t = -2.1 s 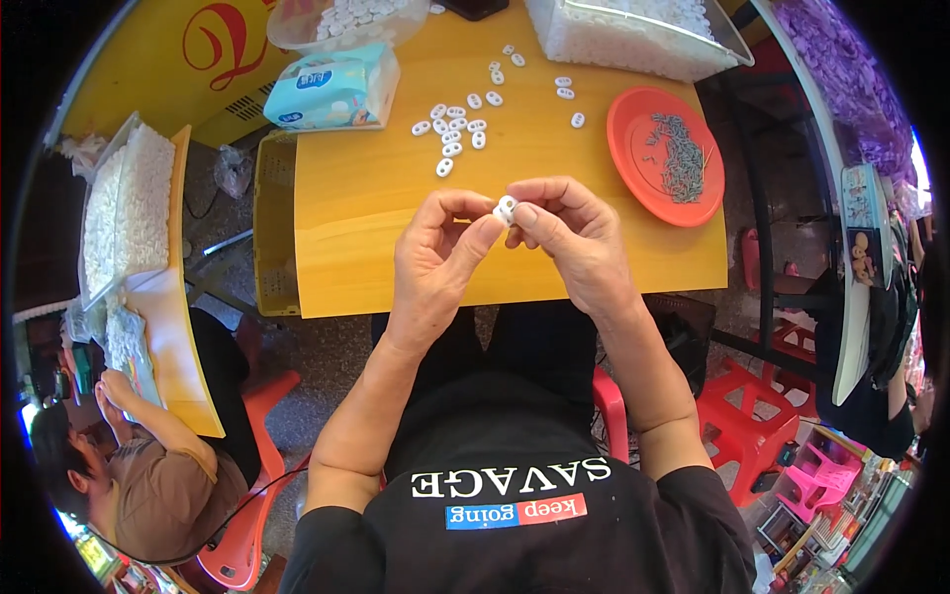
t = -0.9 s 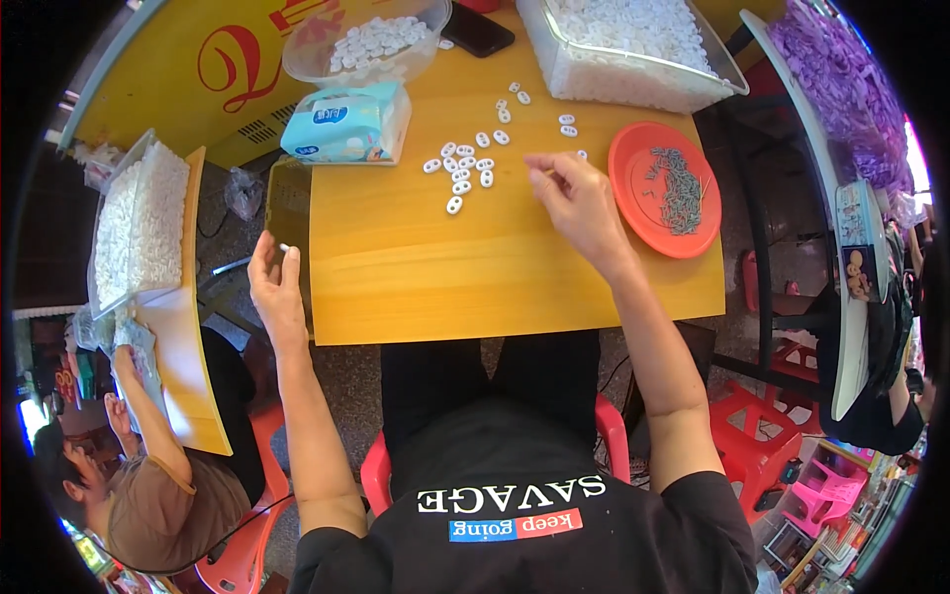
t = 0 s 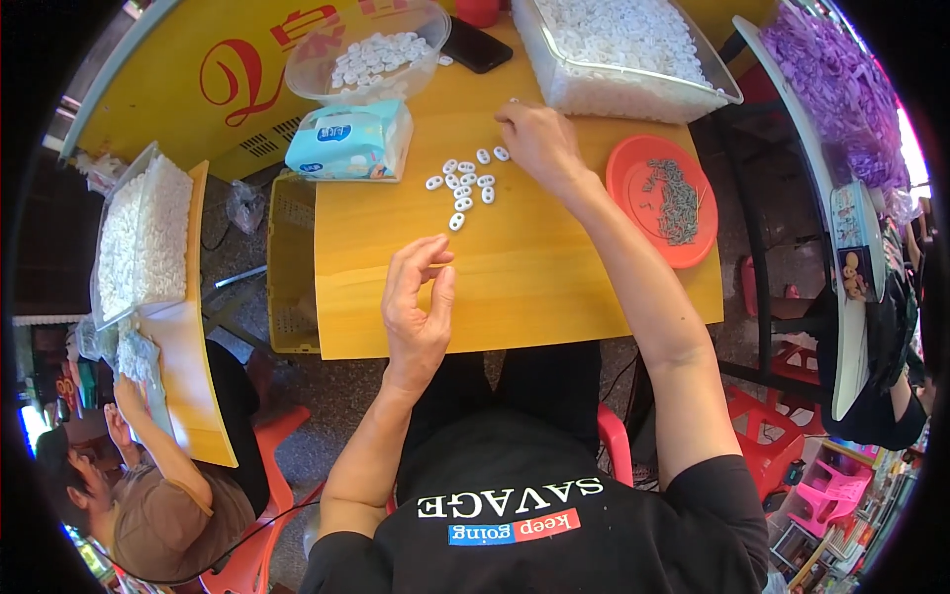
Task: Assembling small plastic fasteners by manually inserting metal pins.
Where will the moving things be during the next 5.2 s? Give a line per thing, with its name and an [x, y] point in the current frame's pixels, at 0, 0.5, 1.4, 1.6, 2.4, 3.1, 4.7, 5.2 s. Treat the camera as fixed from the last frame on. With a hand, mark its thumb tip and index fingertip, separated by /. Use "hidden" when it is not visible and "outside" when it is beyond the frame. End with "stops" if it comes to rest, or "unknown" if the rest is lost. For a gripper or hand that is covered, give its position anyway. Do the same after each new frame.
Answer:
small white plastic insert: [511, 197] [518, 245] [547, 272] [547, 273] [550, 274] [552, 276] hidden [552, 275]
left hand: [446, 269]/[444, 242] [500, 260]/[506, 243] [520, 280]/[520, 276] [521, 283]/[520, 280] unknown
right hand: [506, 128]/[504, 120] [511, 236]/[504, 228] [676, 207]/[679, 202] [665, 212]/[669, 207] [653, 208]/[654, 200] [649, 206]/[653, 202] [646, 229]/[647, 221] [646, 220]/[649, 212]

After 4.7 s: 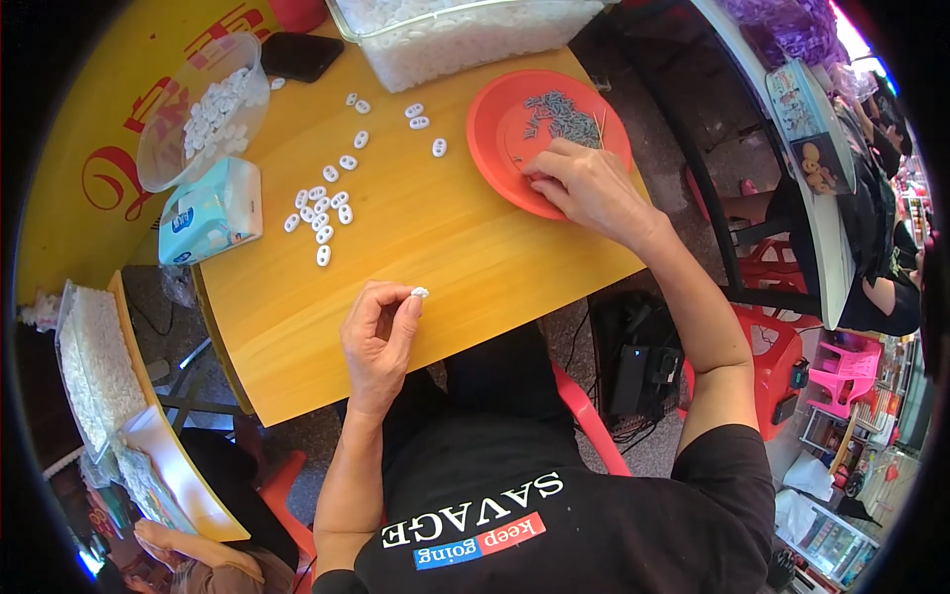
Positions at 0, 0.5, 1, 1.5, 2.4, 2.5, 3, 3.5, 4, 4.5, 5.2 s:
small white plastic insert: hidden [419, 291] [410, 291] [393, 283] [387, 295] [387, 295] [394, 296] [394, 283] [386, 290] [396, 293] [379, 296]
small metal spring pin: hidden hidden [531, 162] [408, 273] [403, 288] [403, 288] [405, 292] [404, 282] [395, 289] hidden hidden
right hand: [543, 181]/[542, 173] [540, 171]/[540, 162] [542, 152]/[530, 148] [421, 267]/[406, 254] [406, 281]/[406, 280] [406, 280]/[407, 281] [410, 284]/[421, 280] [416, 277]/[416, 267] [411, 285]/[409, 273] [410, 290]/[417, 286] [395, 294]/[381, 275]

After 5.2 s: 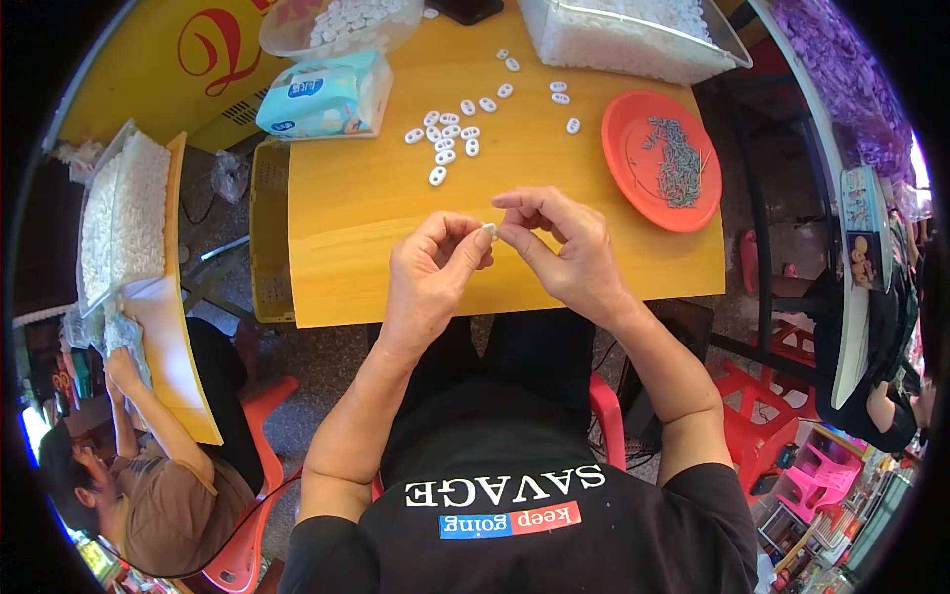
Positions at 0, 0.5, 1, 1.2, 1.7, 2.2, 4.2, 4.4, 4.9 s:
small white plastic insert: [488, 229] [479, 228] [469, 222] [465, 220] [450, 196] [476, 199] hidden hidden hidden
small metal spring pin: hidden hidden hidden [476, 218] [459, 190] [486, 199] hidden hidden hidden
white oval two-hole shell: [471, 132] [471, 132] [482, 146] [487, 152] [501, 169] [500, 188] [444, 243] [331, 218] hidden
right hand: [507, 231]/[504, 208] [492, 225]/[486, 202] [473, 128]/[476, 125] [475, 131]/[479, 123] [515, 163]/[494, 158] [516, 180]/[491, 170] [465, 245]/[456, 173] [474, 226]/[460, 177] [539, 97]/[534, 90]

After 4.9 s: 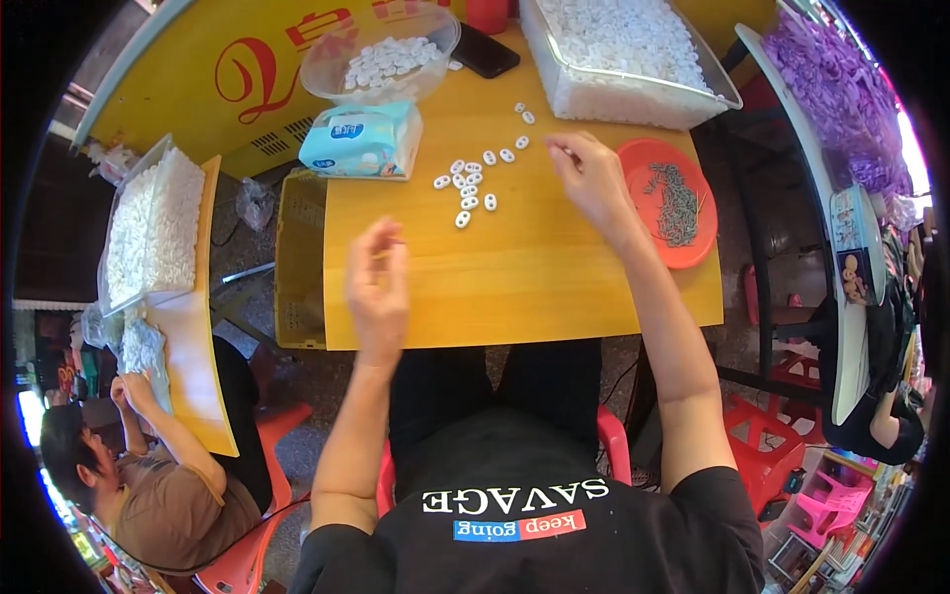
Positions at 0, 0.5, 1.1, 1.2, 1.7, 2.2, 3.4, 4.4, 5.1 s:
small white plastic insert: [520, 107] [520, 107] [520, 107] [520, 107] [509, 159] [499, 211] [518, 249] [497, 249] [499, 242]
left hand: [399, 246]/[390, 223] [475, 250]/[472, 226] [477, 250]/[478, 230] [476, 250]/[477, 231] [475, 251]/[479, 233] [472, 247]/[473, 227] [492, 255]/[495, 252] [483, 257]/[481, 256] [482, 267]/[478, 269]
right hand: [554, 151]/[549, 143] [519, 124]/[521, 124] [520, 129]/[510, 123] [519, 128]/[511, 120] [507, 137]/[505, 134] [505, 202]/[497, 201] [513, 257]/[508, 243] [486, 156]/[514, 122] [610, 1]/[607, 12]

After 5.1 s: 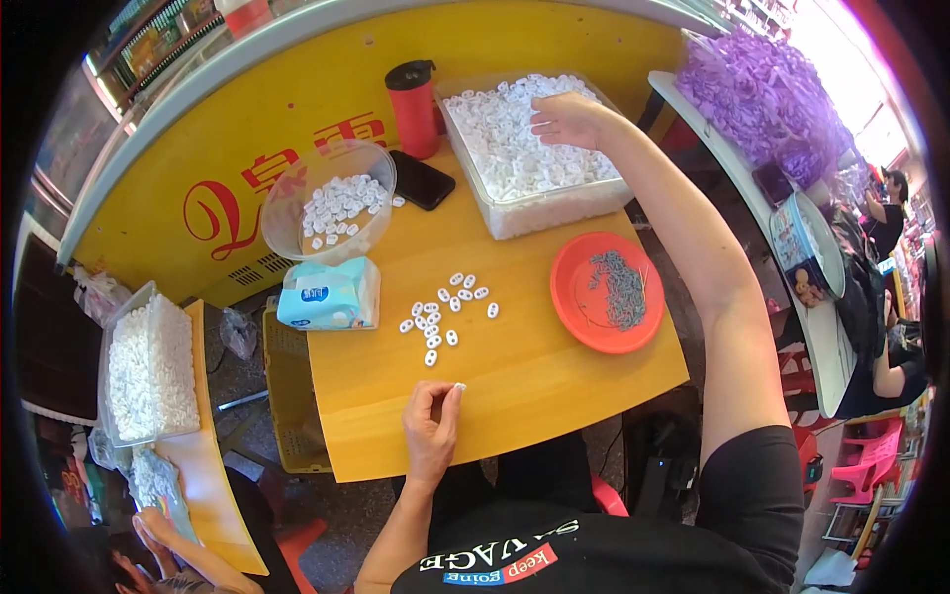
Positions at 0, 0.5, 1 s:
right hand: [524, 99]/[525, 106] [496, 72]/[495, 73] [464, 134]/[467, 124]

